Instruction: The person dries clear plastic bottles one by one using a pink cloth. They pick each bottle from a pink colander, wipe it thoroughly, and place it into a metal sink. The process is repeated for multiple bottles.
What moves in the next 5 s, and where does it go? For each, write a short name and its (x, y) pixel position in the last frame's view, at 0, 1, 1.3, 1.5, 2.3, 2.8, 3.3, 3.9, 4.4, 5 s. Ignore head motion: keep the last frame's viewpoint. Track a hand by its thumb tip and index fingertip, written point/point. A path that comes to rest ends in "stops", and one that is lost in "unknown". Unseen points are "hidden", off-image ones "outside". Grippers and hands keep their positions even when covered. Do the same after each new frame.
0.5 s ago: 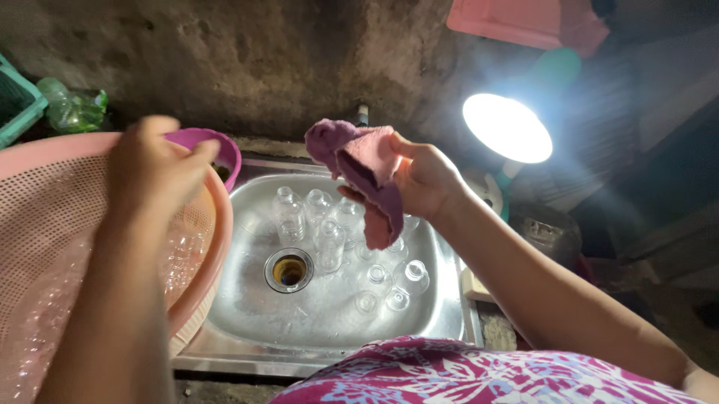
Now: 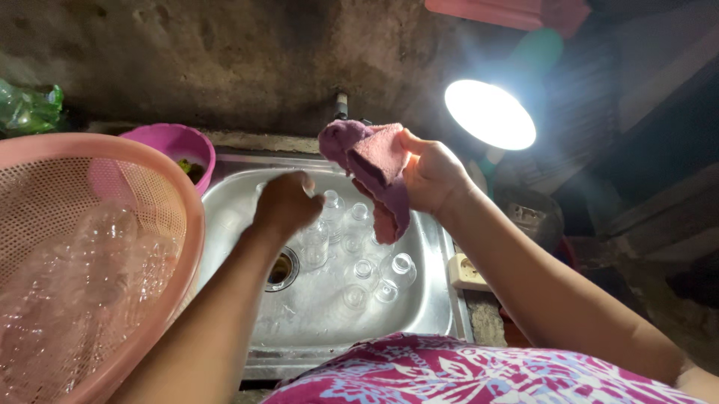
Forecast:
pink and purple cloth: (371, 168) (378, 194) (354, 179) (316, 190) (352, 174) (370, 143) (333, 171) (364, 165) (371, 159) (361, 165)
clear plastic bottle: (316, 245) (313, 264) (315, 220) (318, 219) (333, 207) (341, 176) (298, 164) (330, 174) (346, 193) (343, 198)
left hand: (322, 197)/(308, 186) (312, 237)/(311, 234) (310, 175)/(307, 191) (299, 140)/(309, 157) (286, 101)/(293, 110) (356, 126)/(342, 150) (312, 127)/(282, 133) (326, 123)/(313, 133) (319, 147)/(346, 173) (346, 149)/(341, 164)
right hand: (403, 130)/(373, 135) (402, 155)/(376, 162) (365, 148)/(351, 153) (309, 177)/(308, 136) (346, 146)/(310, 166) (370, 99)/(353, 125) (308, 137)/(328, 89) (340, 83)/(311, 110) (351, 104)/(321, 118) (361, 96)/(350, 107)

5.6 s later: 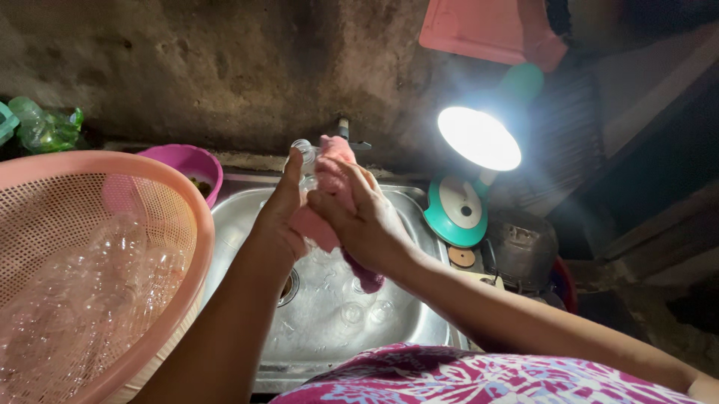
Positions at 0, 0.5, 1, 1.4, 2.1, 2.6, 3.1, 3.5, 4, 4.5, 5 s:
pink and purple cloth: (333, 202) (315, 211) (315, 216) (308, 211) (336, 217) (331, 199) (360, 166) (367, 164) (355, 166) (353, 172) (334, 226)
clear plastic bottle: (308, 191) (297, 223) (292, 227) (291, 228) (307, 236) (311, 205) (367, 231) (349, 238) (331, 243) (330, 196) (296, 185)
left hand: (293, 146)/(335, 167) (281, 151)/(328, 174) (291, 163)/(337, 188) (292, 162)/(337, 188) (292, 173)/(337, 198) (295, 160)/(334, 171) (331, 163)/(372, 191) (327, 160)/(340, 192) (383, 224)/(323, 178) (348, 174)/(343, 173) (281, 158)/(287, 174)
right hand: (318, 198)/(325, 158) (313, 262)/(291, 190) (325, 241)/(296, 199) (317, 236)/(290, 202) (335, 223)/(316, 198) (301, 192)/(319, 139) (345, 125)/(318, 130) (347, 121)/(336, 129) (364, 105)/(341, 129) (367, 110)/(340, 125) (316, 180)/(318, 166)

